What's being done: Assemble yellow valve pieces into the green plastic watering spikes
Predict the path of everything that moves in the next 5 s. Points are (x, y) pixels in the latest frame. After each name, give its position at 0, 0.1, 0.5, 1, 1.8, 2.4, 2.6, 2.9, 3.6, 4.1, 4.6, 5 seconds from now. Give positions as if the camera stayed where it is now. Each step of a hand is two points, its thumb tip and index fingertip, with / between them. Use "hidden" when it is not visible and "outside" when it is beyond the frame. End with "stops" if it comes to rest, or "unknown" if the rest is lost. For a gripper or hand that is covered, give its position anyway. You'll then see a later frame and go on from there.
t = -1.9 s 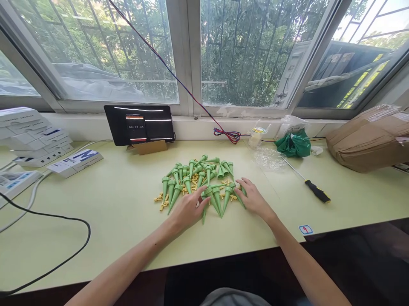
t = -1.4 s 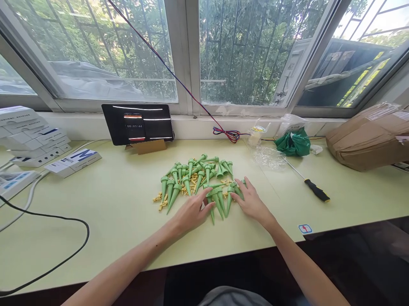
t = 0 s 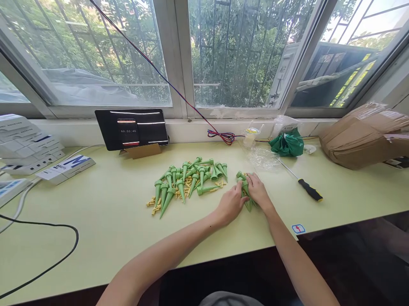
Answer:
green watering spike: (206, 190) (206, 190) (206, 190) (207, 189) (208, 190) (208, 192) (206, 191) (205, 190) (199, 188) (196, 188) (193, 183) (193, 180)
clear plastic bag: (264, 159) (264, 159) (264, 159) (264, 159) (264, 159) (271, 162) (275, 161) stops
left hand: (247, 198)/(243, 182) (247, 198)/(243, 181) (243, 199)/(240, 181) (200, 193)/(206, 192) (202, 195)/(204, 191) (204, 198)/(206, 193) (203, 194)/(205, 190) (199, 188)/(202, 186) (189, 181)/(193, 184) (184, 180)/(190, 183) (181, 178)/(187, 181) (186, 178)/(186, 181)
right hand: (247, 177)/(244, 174) (248, 177)/(244, 173) (247, 176)/(244, 171) (245, 176)/(243, 172) (241, 167)/(238, 170) (247, 162)/(251, 159) (241, 164)/(244, 159) (240, 164)/(245, 158) (212, 182)/(211, 184) (211, 188)/(214, 194) (212, 193)/(211, 193) (209, 190)/(211, 194)

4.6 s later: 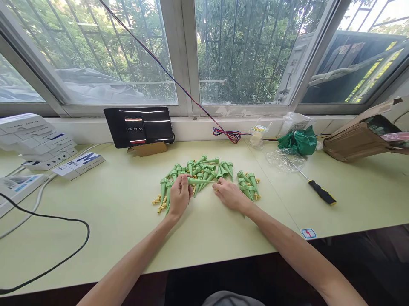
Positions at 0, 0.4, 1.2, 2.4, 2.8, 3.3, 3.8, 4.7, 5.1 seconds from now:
green watering spike: (198, 181) (198, 178) (205, 191) stops
yellow valve piece: hidden hidden (218, 177) (213, 186) stops
left hand: (187, 176)/(193, 179) (192, 176)/(192, 179) (200, 182)/(202, 179) (206, 188)/(210, 180) (206, 188)/(209, 180) stops
right hand: (217, 192)/(216, 192) (214, 189)/(216, 193) (221, 178)/(217, 178) (214, 181)/(217, 184) (213, 183)/(217, 185) (213, 184)/(216, 185) (212, 184)/(216, 188) (213, 184)/(216, 187) (212, 185)/(213, 190)

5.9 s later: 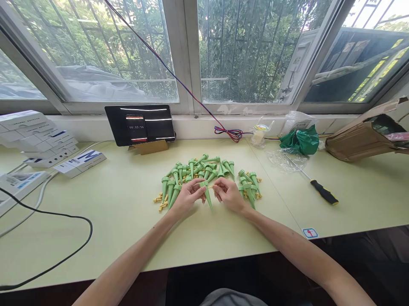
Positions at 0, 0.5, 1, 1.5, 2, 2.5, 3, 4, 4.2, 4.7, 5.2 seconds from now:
right hand: (213, 186)/(215, 191) (213, 186)/(215, 191) (212, 187)/(215, 193) (212, 187)/(215, 194) (212, 188)/(215, 195) (211, 189)/(217, 197) stops

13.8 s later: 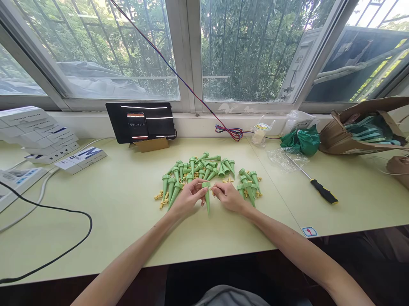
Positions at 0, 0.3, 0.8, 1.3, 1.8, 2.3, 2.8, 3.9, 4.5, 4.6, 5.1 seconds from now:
green watering spike: (207, 195) (208, 196) (207, 196) (208, 195) (208, 195) (205, 193) (197, 186) (197, 186) (209, 199) (211, 202) (209, 207)
yellow valve piece: (212, 189) (212, 189) (212, 189) (212, 188) (212, 188) (211, 188) (201, 179) (201, 178) (215, 192) (217, 199) (216, 202)
left hand: (208, 189)/(210, 185) (209, 189)/(210, 185) (208, 189)/(210, 185) (208, 189)/(210, 185) (208, 189)/(210, 185) (207, 185)/(209, 180) (198, 176)/(196, 174) (197, 176)/(194, 172) (212, 190)/(211, 187) (216, 194)/(215, 193) (215, 196)/(216, 197)
right hand: (212, 188)/(218, 197) (213, 188)/(218, 197) (212, 187)/(218, 198) (212, 188)/(218, 196) (212, 187)/(219, 197) (214, 182)/(214, 193) (213, 180)/(215, 186) (228, 182)/(222, 178) (235, 166)/(232, 166) (233, 166)/(232, 167) (228, 172)/(226, 172)

